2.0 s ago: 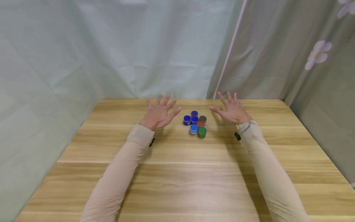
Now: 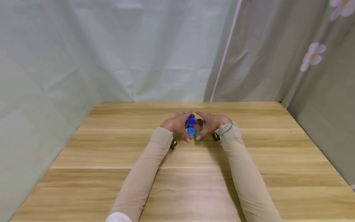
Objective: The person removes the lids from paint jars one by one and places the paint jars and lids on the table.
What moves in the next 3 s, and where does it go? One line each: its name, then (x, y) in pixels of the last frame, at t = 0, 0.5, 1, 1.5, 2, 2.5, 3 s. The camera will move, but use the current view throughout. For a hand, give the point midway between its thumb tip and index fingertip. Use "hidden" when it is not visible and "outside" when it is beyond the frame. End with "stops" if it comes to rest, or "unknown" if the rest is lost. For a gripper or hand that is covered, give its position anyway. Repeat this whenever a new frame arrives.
cluster of small colored paint jars: hidden (196, 128) (202, 125) (209, 124) (214, 124) (214, 124) (214, 127)
dark blue paint jar: hidden (189, 124) hidden hidden hidden (203, 120) (204, 119)

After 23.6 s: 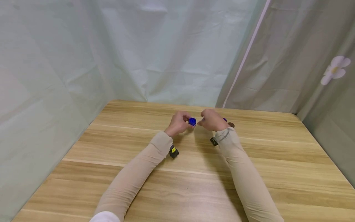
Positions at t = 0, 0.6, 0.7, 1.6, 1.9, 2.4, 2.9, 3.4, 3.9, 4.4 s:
blue-stained paint jar lid: (201, 121) (199, 126) (199, 126) (198, 127) (198, 126) (198, 125) stops

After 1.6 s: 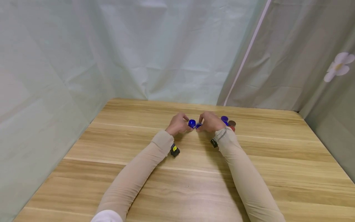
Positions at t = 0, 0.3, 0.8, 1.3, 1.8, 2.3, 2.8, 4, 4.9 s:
left hand: (185, 125) (184, 125) (185, 124) (186, 122) (186, 122) (186, 121) (186, 120) (179, 109) (190, 106)
right hand: (192, 128) (192, 127) (193, 125) (195, 123) (196, 124) (195, 124) (195, 124) (208, 115) (212, 117)

